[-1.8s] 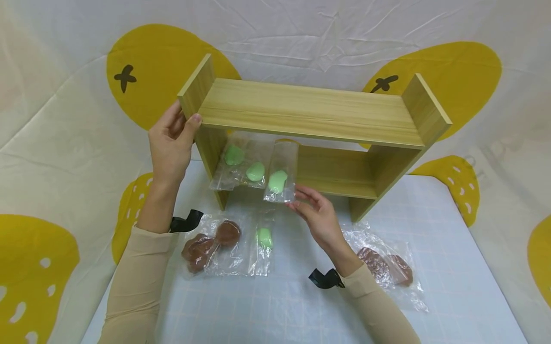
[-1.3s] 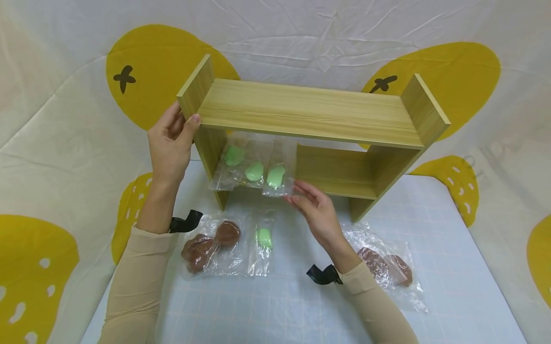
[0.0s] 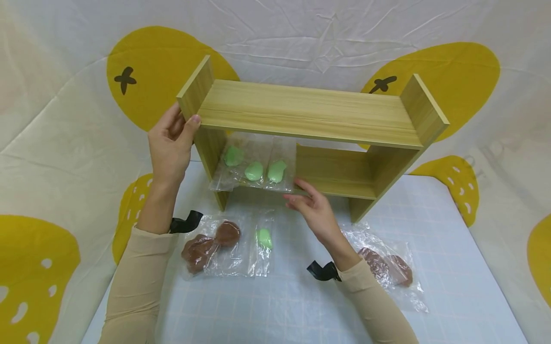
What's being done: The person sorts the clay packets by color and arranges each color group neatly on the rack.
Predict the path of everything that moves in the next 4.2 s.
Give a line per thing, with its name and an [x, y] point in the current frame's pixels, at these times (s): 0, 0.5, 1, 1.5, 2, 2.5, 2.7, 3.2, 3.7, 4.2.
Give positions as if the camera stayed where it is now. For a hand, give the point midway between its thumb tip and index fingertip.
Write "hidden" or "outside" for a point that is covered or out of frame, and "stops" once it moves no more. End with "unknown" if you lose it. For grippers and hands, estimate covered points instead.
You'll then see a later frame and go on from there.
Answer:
right hand: [292, 190] [295, 193] [296, 209] [290, 219] [284, 221] [275, 223] [274, 226] [270, 230] [267, 228] [263, 228]

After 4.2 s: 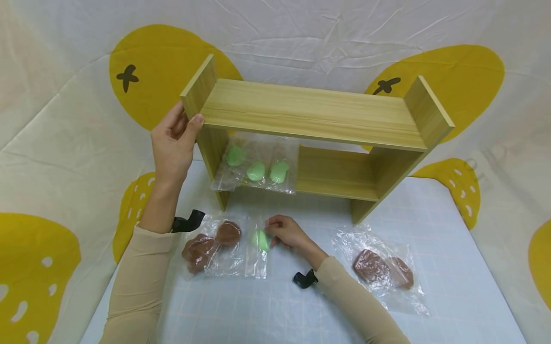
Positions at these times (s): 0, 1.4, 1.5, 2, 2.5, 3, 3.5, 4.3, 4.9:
rounded green clay packet: [262, 243] [276, 242] [279, 240] [284, 239] [290, 241] [294, 242] [304, 239] [317, 214] [311, 204]
right hand: [264, 229] [286, 228] [289, 227] [296, 227] [294, 229] [300, 239] [307, 242] [322, 218] [316, 211]

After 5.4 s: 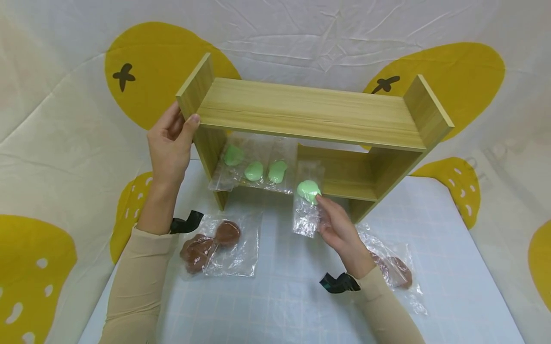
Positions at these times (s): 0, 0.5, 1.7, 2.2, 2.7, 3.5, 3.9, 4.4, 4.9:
rounded green clay packet: [308, 194] [309, 191] [311, 174] [311, 172] stops
right hand: [317, 199] [321, 209] [314, 202] [314, 209] [313, 205] [315, 205] [318, 212] [334, 220] [356, 222]

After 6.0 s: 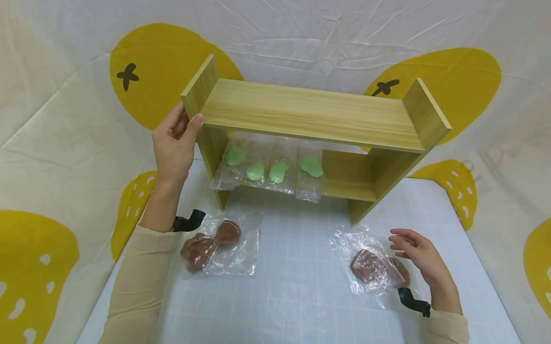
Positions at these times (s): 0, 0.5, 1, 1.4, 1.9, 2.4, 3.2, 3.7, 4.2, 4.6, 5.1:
large brown clay packet: [368, 266] [367, 268] [363, 272] [360, 271] [353, 270] [345, 267] [337, 257] [326, 239] [320, 215] [313, 197] [296, 176]
right hand: [395, 236] [381, 246] [371, 252] [367, 249] [361, 260] [360, 256] [357, 234] [349, 222] [345, 201] [337, 183] [320, 164]

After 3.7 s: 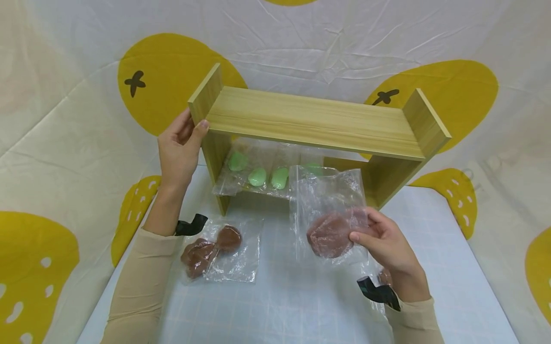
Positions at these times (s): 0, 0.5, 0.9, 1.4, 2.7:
large brown clay packet: [330, 234] [325, 212] [316, 197] [300, 178] [246, 95]
right hand: [350, 227] [346, 206] [339, 188] [322, 169] [270, 86]

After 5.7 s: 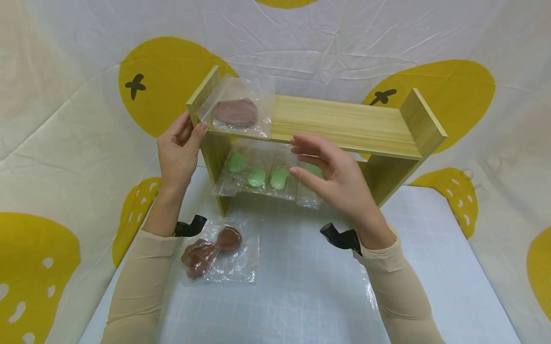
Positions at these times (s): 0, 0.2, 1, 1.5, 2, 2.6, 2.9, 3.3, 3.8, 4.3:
right hand: [292, 157] [305, 171] [349, 209] [375, 217] [388, 232] [410, 255] [412, 262] [408, 268] [402, 273] [397, 267]

